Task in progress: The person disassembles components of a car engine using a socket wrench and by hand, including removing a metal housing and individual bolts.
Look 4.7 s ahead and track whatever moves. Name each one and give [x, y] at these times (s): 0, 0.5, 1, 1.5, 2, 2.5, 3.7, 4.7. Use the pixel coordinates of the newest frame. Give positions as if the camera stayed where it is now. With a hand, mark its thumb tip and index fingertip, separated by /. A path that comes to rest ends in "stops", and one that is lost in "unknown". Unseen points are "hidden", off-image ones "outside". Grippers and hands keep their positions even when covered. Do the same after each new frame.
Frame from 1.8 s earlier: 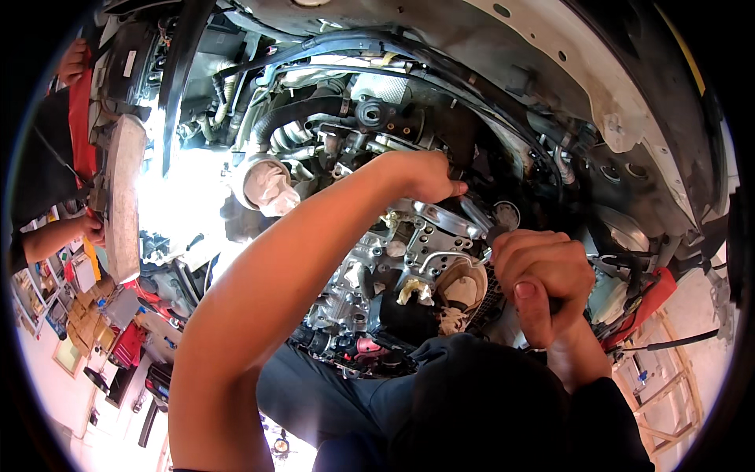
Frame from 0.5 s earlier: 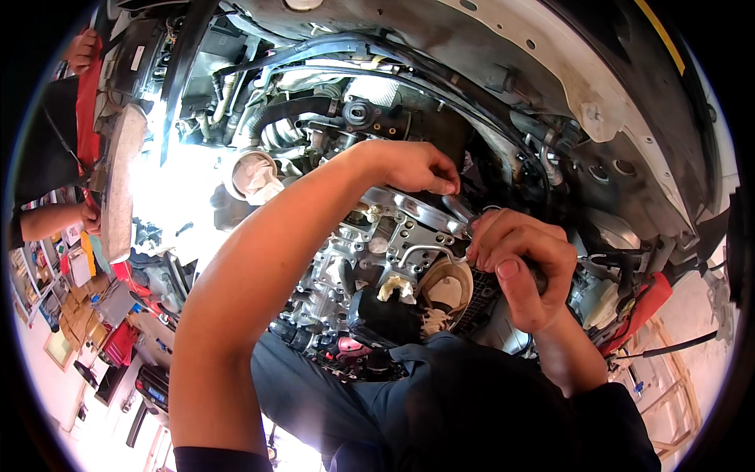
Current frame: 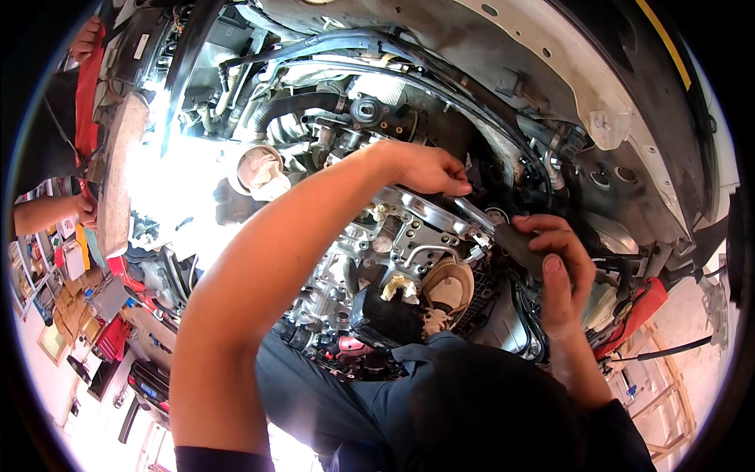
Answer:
left hand: [471, 189]/[458, 192] [480, 191]/[458, 197] [474, 190]/[452, 194] [476, 191]/[453, 194] [438, 228]/[420, 185] [435, 256]/[399, 224] [441, 259]/[400, 224] [442, 264]/[398, 225]
right hand: [553, 268]/[538, 250] [521, 270]/[521, 241] [513, 262]/[528, 254] stops

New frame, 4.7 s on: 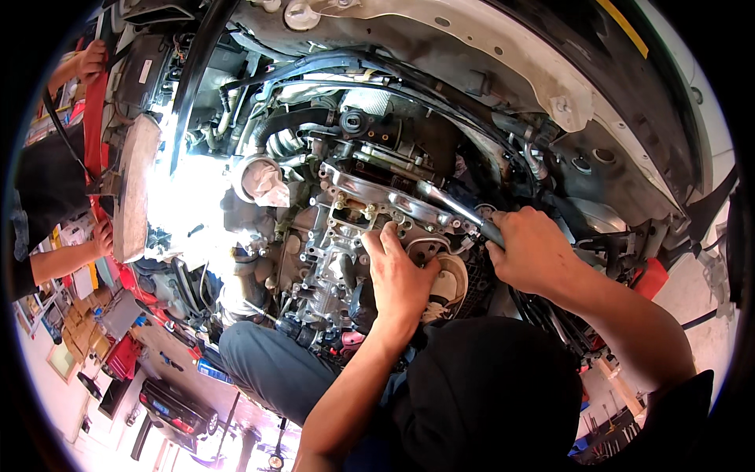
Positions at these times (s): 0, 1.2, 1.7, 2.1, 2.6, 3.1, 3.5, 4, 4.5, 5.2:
ratchet socket wrench with black handle: [481, 225] [482, 219] [465, 223] [471, 220] stops
metal housing plate with holes: [419, 242] [424, 236] [417, 238] [420, 238] [416, 236] [418, 245] [411, 247] [401, 232] [250, 299] [289, 299]
thin curved metal pipe: [427, 240] [427, 240] [427, 240] [427, 240] [427, 234] [441, 248] [444, 249] [446, 252] [420, 230] hidden
left hand: [434, 257]/[391, 224] [433, 257]/[391, 224] [430, 258]/[390, 225] [433, 257]/[390, 224] [432, 255]/[390, 222] [427, 267]/[392, 230] [426, 273]/[385, 230] [416, 261]/[375, 229] [272, 349]/[224, 274] [302, 370]/[247, 279]
right hand: [497, 247]/[508, 240] [496, 242]/[505, 237] [497, 238]/[497, 222] [490, 322]/[487, 314] [448, 259]/[457, 253] [455, 265]/[462, 262] [461, 262]/[466, 260] [463, 265]/[476, 263] [447, 250]/[456, 245] [384, 307]/[359, 282]

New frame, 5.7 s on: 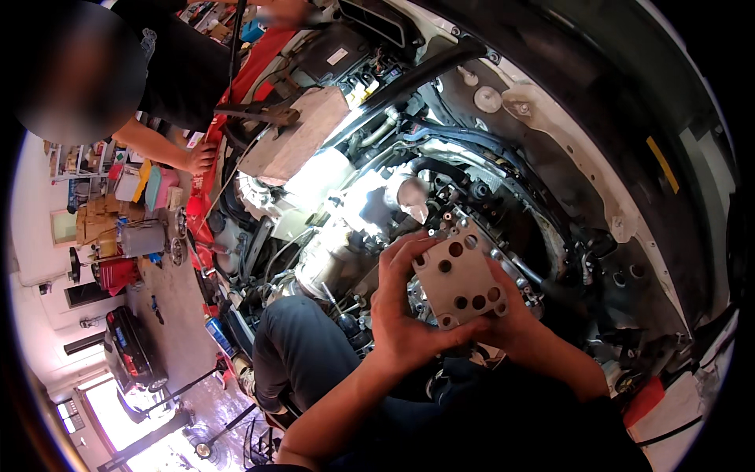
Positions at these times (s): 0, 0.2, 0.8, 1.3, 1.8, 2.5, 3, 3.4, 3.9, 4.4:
ratchet socket wrench with black handle: [547, 287] [547, 287] hidden hidden hidden hidden hidden [193, 315] [168, 344] [182, 352]
metal housing plate with holes: [458, 280] [439, 272] [239, 264] [205, 309] [199, 324] [206, 322] [209, 330] [194, 346] [181, 349] [191, 355]
left hand: [476, 321]/[424, 237] [462, 315]/[403, 235] [269, 285]/[216, 228] [218, 326]/[195, 284] [211, 336]/[192, 305] [186, 322]/[217, 304] [191, 331]/[222, 310] [175, 337]/[211, 325] [176, 341]/[181, 339] [186, 351]/[195, 351]
right hand: [459, 292]/[439, 246] [446, 280]/[451, 214] [263, 281]/[245, 268] [205, 318]/[212, 317] [196, 326]/[202, 325] [462, 300]/[468, 270] [471, 287]/[488, 265] [167, 345]/[146, 332] [165, 353]/[162, 335] [186, 338]/[195, 352]

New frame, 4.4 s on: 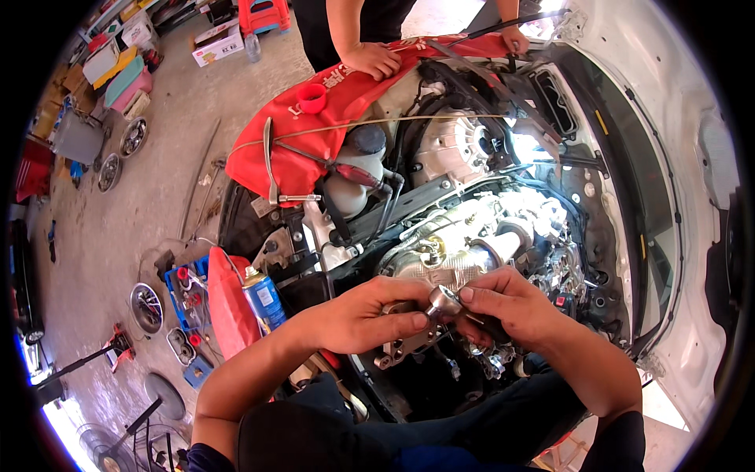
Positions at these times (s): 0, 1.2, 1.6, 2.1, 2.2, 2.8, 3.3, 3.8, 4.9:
ratchet socket wrench with black handle: [474, 319] [468, 319] [457, 265] [456, 281] [451, 277] [472, 293] [448, 272] [457, 288] [436, 315]
metal housing plate with holes: [408, 336] [414, 341] [413, 315] [416, 317] [417, 311] [408, 322] [393, 327] [411, 312] [399, 298]
left hand: [424, 325]/[436, 323] [426, 294]/[441, 313] [416, 285]/[423, 278] [413, 277]/[428, 280] [407, 277]/[425, 283] [412, 277]/[441, 292] [397, 287]/[423, 307] [409, 281]/[419, 283] [418, 308]/[419, 242]
right hand: [460, 292]/[452, 323] [446, 326]/[438, 295] [447, 301]/[436, 277] [435, 290]/[431, 270] [427, 290]/[432, 272] [450, 301]/[455, 281] [442, 313]/[435, 300] [437, 301]/[439, 290] [428, 289]/[424, 280]

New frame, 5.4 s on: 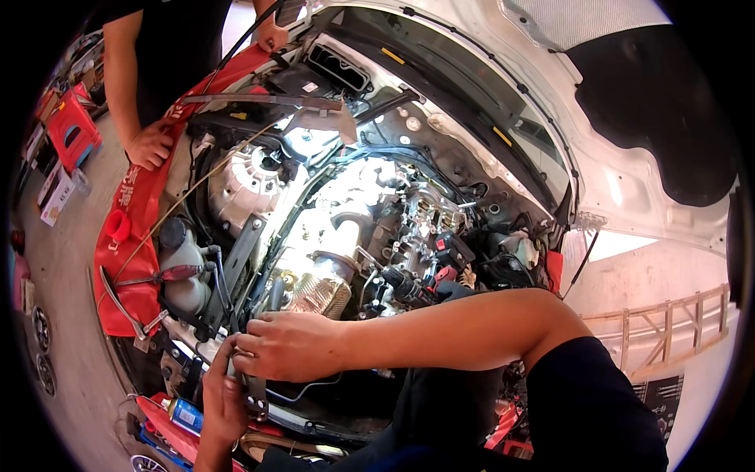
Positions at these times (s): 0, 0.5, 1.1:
ratchet socket wrench with black handle: [270, 319] [270, 346] [271, 269]
metal housing plate with holes: [241, 375] [255, 390] [180, 322]
left hand: [241, 382]/[231, 336] [230, 374]/[248, 346] [176, 313]/[165, 295]
right hand: [252, 374]/[244, 351] [252, 372]/[248, 361] [250, 284]/[247, 277]

